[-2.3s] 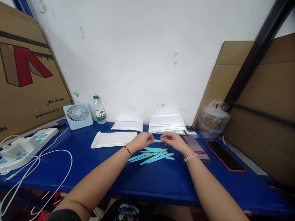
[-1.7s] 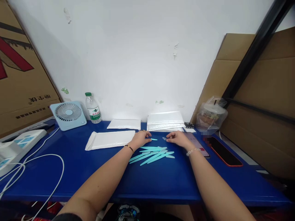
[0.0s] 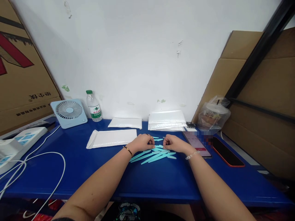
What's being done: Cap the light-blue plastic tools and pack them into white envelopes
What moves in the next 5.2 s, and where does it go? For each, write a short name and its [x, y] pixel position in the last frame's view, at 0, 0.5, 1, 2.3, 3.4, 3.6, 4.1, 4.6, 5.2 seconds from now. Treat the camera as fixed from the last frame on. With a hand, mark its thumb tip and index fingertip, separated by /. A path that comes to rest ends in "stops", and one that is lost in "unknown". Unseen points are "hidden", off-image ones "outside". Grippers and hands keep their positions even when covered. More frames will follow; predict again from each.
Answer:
left hand: [155, 147]/[153, 146] [150, 138]/[150, 139] [153, 142]/[153, 143] [152, 135]/[150, 134] [140, 151]/[140, 149] [149, 147]/[149, 146] [152, 145]/[155, 133] [150, 142]/[152, 139] [156, 139]/[155, 140]
right hand: [164, 148]/[165, 148] [170, 141]/[171, 141] [168, 144]/[169, 144] [159, 146]/[159, 144] [161, 142]/[161, 143] [156, 146]/[155, 145] [169, 139]/[169, 140] [172, 155]/[172, 154] [168, 140]/[168, 140]

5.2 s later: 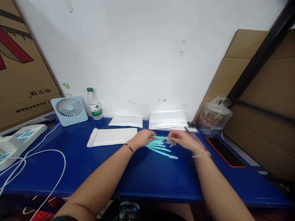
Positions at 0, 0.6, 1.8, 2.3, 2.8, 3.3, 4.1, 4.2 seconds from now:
light-blue plastic tool: hidden hidden [148, 135] [147, 140] [152, 152] stops
left hand: [157, 138]/[156, 139] [158, 142]/[158, 134] [149, 135]/[149, 137] [154, 141]/[152, 144] [153, 146]/[153, 146] [153, 147]/[151, 147] [146, 142]/[146, 142] [147, 143]/[146, 143]
right hand: [169, 139]/[169, 139] [172, 159]/[173, 157] [167, 131]/[167, 134] [161, 136]/[161, 141] [173, 146]/[171, 145] [170, 152]/[172, 151] [172, 146]/[171, 144] [173, 146]/[171, 145]

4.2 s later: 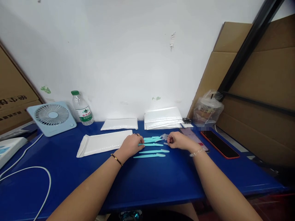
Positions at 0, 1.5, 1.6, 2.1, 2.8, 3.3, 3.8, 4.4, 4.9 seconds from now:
left hand: [143, 146]/[143, 145] [144, 141]/[143, 142] [144, 141]/[143, 142] [147, 145]/[146, 146] [145, 143]/[144, 144] [147, 140]/[144, 141] [148, 141]/[145, 141] [147, 141]/[144, 141] [145, 144]/[145, 142]
right hand: [171, 146]/[169, 144] [166, 140]/[166, 141] [165, 141]/[165, 141] [167, 145]/[167, 146] [175, 142]/[174, 141] [169, 129]/[171, 129] [166, 129]/[168, 130] [164, 131]/[166, 131] [163, 146]/[165, 145]

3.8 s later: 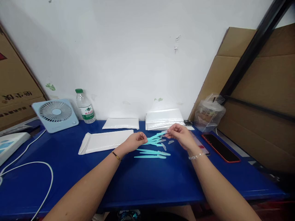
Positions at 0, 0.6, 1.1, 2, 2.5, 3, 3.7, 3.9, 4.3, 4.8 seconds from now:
left hand: [149, 141]/[146, 141] [148, 141]/[145, 141] [146, 144]/[146, 142] [146, 137]/[145, 141] [146, 142]/[146, 144] [145, 143]/[145, 145] [144, 141]/[144, 142] stops
right hand: [168, 130]/[170, 131] [166, 132]/[168, 132] [164, 147]/[165, 146] [165, 135]/[168, 135] [168, 141]/[166, 139] [161, 142]/[160, 143] [168, 142]/[167, 141] [167, 141]/[166, 141] [166, 143]/[165, 143] [167, 138]/[166, 136]

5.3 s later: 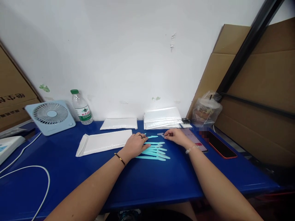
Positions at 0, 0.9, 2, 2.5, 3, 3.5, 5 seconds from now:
bunch of light-blue plastic tools: [154, 150] [154, 150] [154, 150] [154, 150] [154, 150] [152, 150] [156, 190]
left hand: [151, 145]/[149, 139] [146, 137]/[147, 134] [143, 137]/[144, 139] [143, 137]/[144, 139] [143, 140]/[142, 140] [149, 151]/[146, 134] [166, 158]/[159, 163]
right hand: [165, 137]/[164, 136] [163, 132]/[162, 132] [157, 139]/[156, 138] [157, 140]/[157, 137] [157, 140]/[156, 139] [157, 152]/[153, 134] [140, 149]/[139, 149]

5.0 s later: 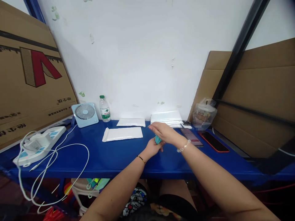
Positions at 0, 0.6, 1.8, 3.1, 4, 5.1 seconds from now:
white padded envelope: [123, 134] [123, 134] [153, 168] [162, 187] [153, 179] hidden
bunch of light-blue plastic tools: [158, 139] [183, 135] [171, 139] [166, 144] hidden hidden
left hand: [166, 141]/[162, 146] [145, 141]/[140, 134] [149, 149]/[162, 146] [160, 173]/[174, 161] unknown
right hand: [149, 130]/[148, 133] [176, 132]/[176, 138] [161, 142]/[161, 138] [165, 143]/[162, 144] [172, 155]/[162, 143] [176, 114]/[180, 115]

